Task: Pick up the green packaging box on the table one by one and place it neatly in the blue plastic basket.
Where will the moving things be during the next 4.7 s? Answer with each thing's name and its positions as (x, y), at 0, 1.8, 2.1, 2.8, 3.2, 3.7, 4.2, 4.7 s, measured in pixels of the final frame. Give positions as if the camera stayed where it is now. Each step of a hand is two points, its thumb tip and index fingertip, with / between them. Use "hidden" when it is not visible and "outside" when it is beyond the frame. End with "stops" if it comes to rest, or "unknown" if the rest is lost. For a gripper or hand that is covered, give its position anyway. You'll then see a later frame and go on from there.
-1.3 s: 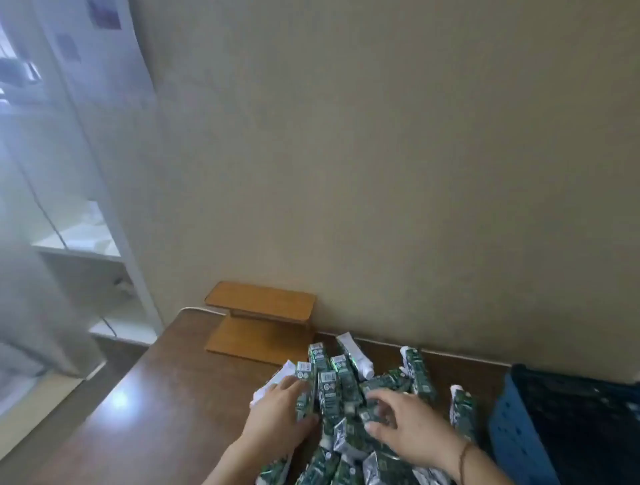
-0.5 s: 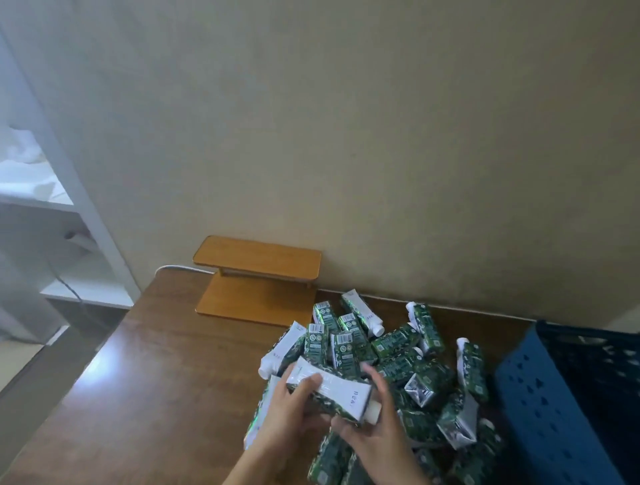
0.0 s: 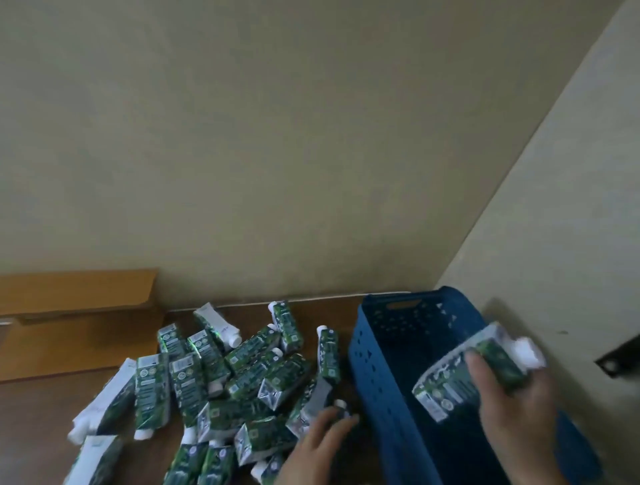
green and white carton: (472, 372) (371, 327) stops
green and white carton: (311, 405) hidden hidden (406, 321) (391, 349) (377, 351) stops
green and white carton: (268, 468) (268, 468) (268, 468) (268, 468) (268, 468) outside (341, 416) (426, 350)

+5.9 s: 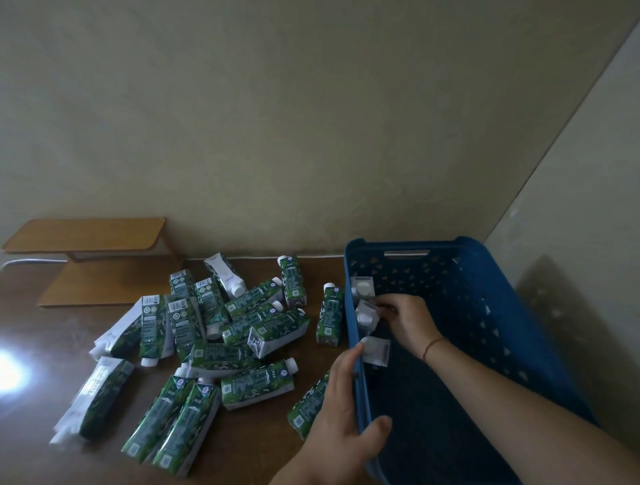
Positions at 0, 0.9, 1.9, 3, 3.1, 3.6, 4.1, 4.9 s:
green and white carton: (367, 317) (361, 298) (361, 303) (361, 295) stops
green and white carton: (375, 353) (375, 353) (375, 353) (365, 326) (366, 326) (366, 320) stops
green and white carton: (309, 410) (309, 410) (309, 410) (309, 410) (309, 410) (327, 384) (306, 390) (393, 348)
left hand: (393, 412)/(369, 340) (378, 404)/(362, 332) (380, 399)/(360, 332) (376, 406)/(362, 330) (377, 407)/(362, 331) (349, 397)/(333, 356) (307, 409)/(299, 401) (376, 394)/(353, 346)
right hand: (379, 310)/(368, 307) (349, 322)/(358, 292) (358, 324)/(355, 299) (355, 347)/(361, 313) (354, 348)/(360, 313) (390, 347)/(390, 335) (366, 327)/(360, 314) (385, 340)/(401, 323)

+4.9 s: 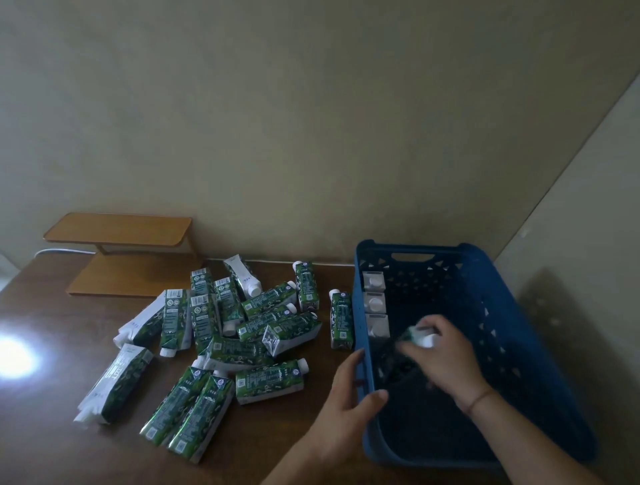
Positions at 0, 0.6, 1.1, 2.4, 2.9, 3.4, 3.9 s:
green and white carton: (405, 352) (383, 352) hidden (383, 351) stops
green and white carton: (270, 381) (270, 381) (282, 377) (417, 283) (397, 289) stops
green and white carton: (291, 333) (291, 333) (291, 333) (291, 333) (291, 333) (303, 324) (291, 323)
left hand: (389, 391)/(367, 348) (386, 391)/(374, 354) (268, 391)/(272, 350) (379, 315)/(362, 284) (375, 319)/(364, 287) (325, 333)/(314, 304) (285, 326)/(274, 311)
right hand: (397, 344)/(413, 329) (370, 374)/(368, 368) (318, 327)/(317, 316) (396, 294)/(419, 274) (388, 311)/(397, 301) (418, 289)/(413, 288) (335, 324)/(332, 299)

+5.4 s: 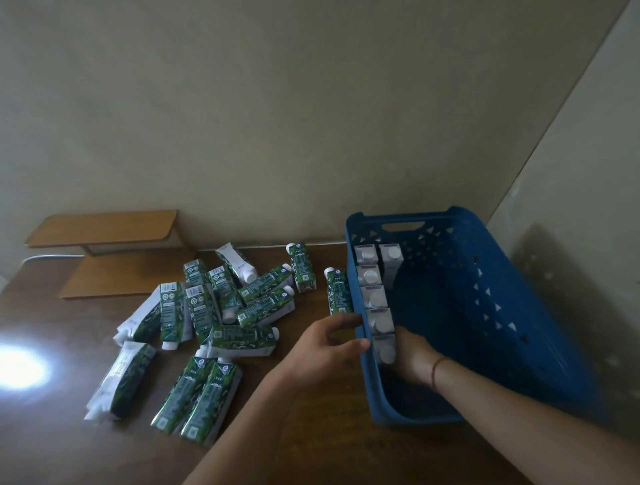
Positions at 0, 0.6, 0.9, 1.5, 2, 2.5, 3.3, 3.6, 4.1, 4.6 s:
green and white carton: (212, 402) (221, 383) (230, 393) (234, 392) (438, 353) (393, 384) stops
green and white carton: (182, 393) (182, 393) (182, 393) (182, 393) (182, 393) (182, 393) (200, 373) (163, 404) (213, 370) (434, 246)
left hand: (368, 340)/(362, 316) (229, 447)/(205, 401) (229, 438)/(217, 393) (247, 378)/(272, 358) (373, 316)/(364, 285) (376, 323)/(364, 284) (216, 396)/(186, 359) (176, 407)/(153, 387) (203, 357)/(242, 359) (378, 281)/(357, 255)
right hand: (369, 360)/(379, 343) (249, 347)/(243, 318) (255, 398)/(249, 368) (241, 422)/(218, 355) (423, 339)/(445, 324) (379, 396)/(391, 348) (206, 363)/(215, 351) (202, 395)/(213, 371) (182, 387)/(195, 322) (418, 251)/(438, 219)

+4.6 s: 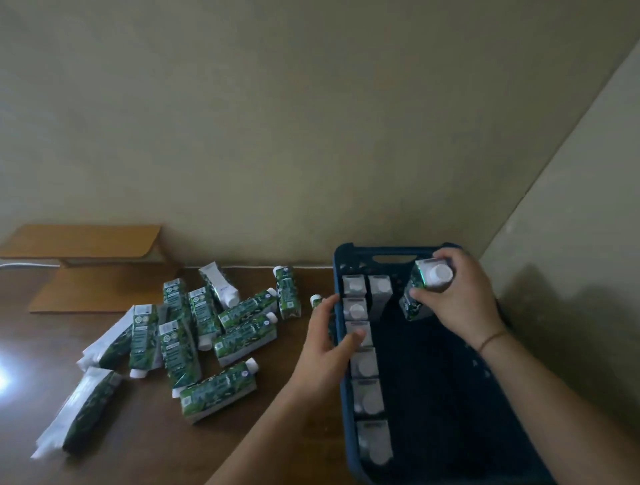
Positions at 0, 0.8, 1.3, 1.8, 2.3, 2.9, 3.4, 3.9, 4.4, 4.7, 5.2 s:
green and white carton: (425, 287) (406, 292) (404, 287) stops
green and white carton: (218, 391) (218, 391) (234, 381) (301, 359) (437, 289) (425, 291) (426, 285) stops
green and white carton: (319, 305) (319, 305) (319, 305) (319, 305) (319, 305) (319, 305) (324, 313) (312, 320) (290, 326) (306, 338) (410, 308)
left hand: (364, 326)/(344, 292) (323, 335)/(314, 310) (240, 400)/(230, 363) (297, 351)/(301, 330) (368, 383)/(370, 342) (360, 370)/(352, 329) (343, 356)/(335, 310) (317, 334)/(303, 316) (263, 321)/(272, 323) (284, 322)/(299, 327) (357, 330)/(340, 294)
right hand: (408, 292)/(430, 259) (410, 306)/(417, 274) (302, 327)/(279, 314) (304, 385)/(289, 320) (428, 280)/(442, 263) (436, 308)/(426, 278) (413, 312)/(412, 284) (391, 326)/(392, 305) (327, 345)/(341, 271) (321, 352)/(318, 303) (403, 305)/(418, 291)

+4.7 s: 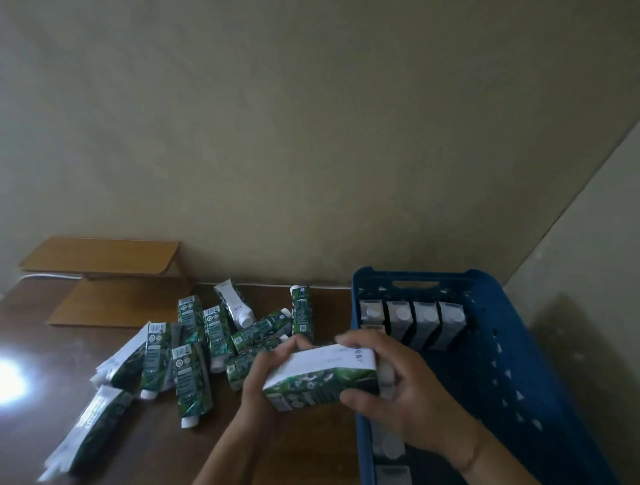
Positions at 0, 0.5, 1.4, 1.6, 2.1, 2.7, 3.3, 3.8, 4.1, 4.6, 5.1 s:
green and white carton: (322, 377) (432, 341) (402, 341) stops
green and white carton: (250, 365) (250, 365) (270, 362) (273, 365) (329, 393) (439, 330) (430, 343) stops
green and white carton: (191, 383) (191, 383) (191, 383) (191, 383) (191, 383) (191, 383) (197, 367) (169, 374) (237, 385) (400, 365) (481, 352)
left hand: (300, 359)/(314, 362) (375, 364)/(358, 323) (264, 390)/(260, 360) (279, 383)/(270, 347) (335, 367)/(347, 309) (378, 362)/(361, 314) (252, 395)/(212, 364) (191, 381)/(148, 354) (267, 373)/(249, 315) (399, 402)/(372, 335) (379, 357)/(358, 340)
right hand: (338, 394)/(336, 339) (425, 337)/(441, 322) (407, 343)/(407, 330) (394, 337)/(392, 315) (352, 398)/(339, 328) (422, 345)/(439, 323) (427, 370)/(437, 333) (271, 388)/(257, 325) (244, 417)/(263, 333) (384, 372)/(408, 294) (473, 360)/(468, 325)

